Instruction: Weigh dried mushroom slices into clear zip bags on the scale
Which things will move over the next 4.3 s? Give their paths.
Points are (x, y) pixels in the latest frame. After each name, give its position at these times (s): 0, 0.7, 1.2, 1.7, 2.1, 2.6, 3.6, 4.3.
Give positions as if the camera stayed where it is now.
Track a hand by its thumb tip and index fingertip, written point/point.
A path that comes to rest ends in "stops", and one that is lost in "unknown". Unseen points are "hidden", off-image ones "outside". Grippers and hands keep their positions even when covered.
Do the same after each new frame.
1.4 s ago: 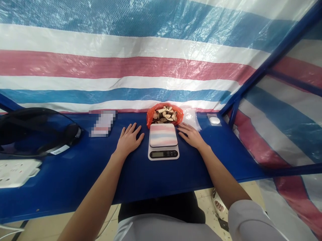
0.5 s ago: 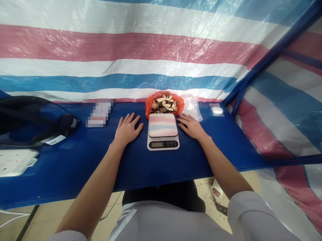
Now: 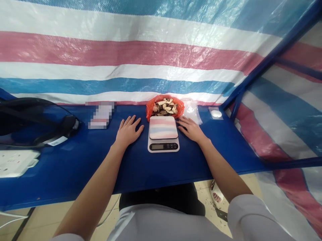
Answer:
clear zip bag: (191, 110) (188, 114) (186, 116) (187, 116) (188, 114) (186, 113) (161, 119) (146, 122)
left hand: (142, 126)/(139, 118) (143, 119)/(142, 113) (143, 119)/(141, 113) (143, 120)/(141, 114) (143, 119)/(142, 114) (146, 109)/(148, 106) (150, 109)/(147, 108) (150, 106)/(150, 105)
right hand: (179, 127)/(176, 123) (187, 113)/(184, 110) (182, 114)/(181, 109) (184, 112)/(184, 112) (190, 108)/(190, 107) (184, 105)/(184, 105) (165, 108)/(164, 108) (153, 106)/(152, 107)

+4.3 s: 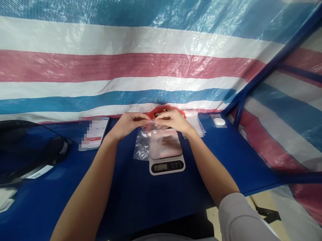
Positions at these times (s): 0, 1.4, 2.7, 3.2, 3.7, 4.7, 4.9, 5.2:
clear zip bag: (147, 141) (150, 139) (152, 134) (157, 127) (155, 127) (153, 127) (152, 125) (147, 124)
left hand: (151, 122)/(151, 120) (156, 120)/(153, 126) (150, 124)/(147, 127) (167, 135)/(159, 111) (163, 129)/(159, 115) (165, 128)/(159, 113) (160, 124)/(156, 115) (155, 120)/(150, 112)
right hand: (154, 122)/(153, 123) (157, 125)/(155, 126) (166, 123)/(166, 127) (165, 121)/(166, 126) (164, 119)/(163, 124) (157, 123)/(155, 123) (163, 116)/(160, 113) (170, 115)/(167, 112)

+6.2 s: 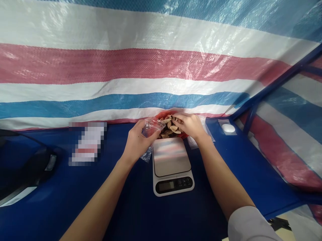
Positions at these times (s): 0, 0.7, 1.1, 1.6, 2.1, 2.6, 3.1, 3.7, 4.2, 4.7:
clear zip bag: (150, 135) (153, 135) (157, 138) (156, 140) (152, 134) (150, 132) (151, 133) (153, 134) (154, 134) (155, 136)
bunch of dried mushroom slices: (174, 122) (173, 116) (164, 126) (159, 136) hidden hidden hidden hidden hidden hidden
left hand: (159, 130)/(156, 120) (163, 133)/(159, 121) (168, 139)/(166, 123) (169, 142)/(168, 126) (163, 135)/(159, 123) (160, 133)/(154, 120) (161, 134)/(156, 121) (163, 136)/(159, 123) (163, 137)/(160, 123) (167, 139)/(166, 125)
right hand: (174, 120)/(172, 116) (178, 116)/(175, 113) (170, 127)/(167, 123) (162, 136)/(157, 137) (176, 123)/(170, 121) (173, 127)/(172, 130) (172, 128)/(172, 131) (171, 127)/(171, 123) (171, 126)/(171, 125) (169, 124)/(170, 120)

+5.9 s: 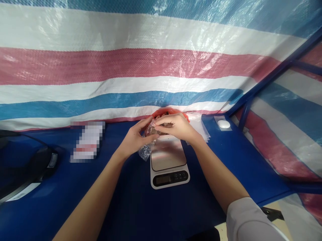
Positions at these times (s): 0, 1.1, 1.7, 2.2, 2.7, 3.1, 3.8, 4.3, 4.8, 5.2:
clear zip bag: (149, 141) (156, 141) (169, 149) (172, 148) (169, 146) (169, 144) (169, 144) (169, 144) (169, 144) (171, 147)
left hand: (159, 135)/(155, 117) (159, 136)/(160, 138) (169, 146)/(168, 136) (161, 152)/(162, 138) (163, 152)/(162, 138) (144, 149)/(143, 138) (144, 154)/(142, 141) (145, 154)/(143, 141) (149, 149)/(150, 138) (161, 155)/(163, 146)

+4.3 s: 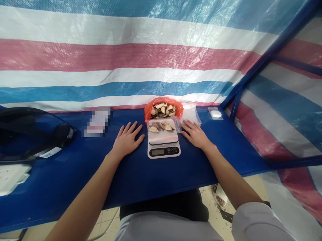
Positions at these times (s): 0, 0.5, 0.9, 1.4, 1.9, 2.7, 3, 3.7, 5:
left hand: (143, 135)/(142, 125) (146, 128)/(147, 120) (155, 132)/(158, 127) (155, 126)/(157, 122) (167, 114)/(169, 114) (160, 111)/(159, 114) (159, 111)/(159, 115) (152, 117)/(152, 118) (155, 118)/(154, 121)
right hand: (182, 132)/(179, 124) (183, 125)/(180, 120) (175, 125)/(175, 122) (172, 125)/(172, 121) (170, 114)/(167, 111) (169, 111)/(168, 111) (169, 113)/(168, 113) (170, 115)/(169, 117) (166, 116)/(166, 118)

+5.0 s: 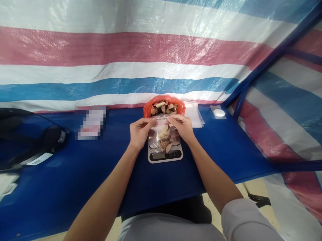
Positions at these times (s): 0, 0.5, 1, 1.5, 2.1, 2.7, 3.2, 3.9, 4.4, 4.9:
clear zip bag: (164, 135) (163, 137) (162, 135) (163, 136) (163, 136) (165, 137) (162, 136) (157, 136) (132, 129) (129, 121)
left hand: (156, 120)/(155, 123) (158, 120)/(157, 123) (160, 118)/(159, 118) (163, 119)/(161, 119) (162, 119)/(160, 120) (161, 120)/(160, 122) (159, 118)/(157, 119) (151, 118)/(150, 119) (122, 113)/(122, 114) (124, 122)/(123, 116)
right hand: (168, 118)/(167, 119) (168, 119)/(166, 121) (169, 117)/(167, 118) (169, 118)/(167, 119) (168, 119)/(167, 120) (165, 120)/(165, 122) (168, 119)/(167, 120) (164, 118)/(163, 118) (137, 112)/(134, 114) (133, 105)/(131, 107)

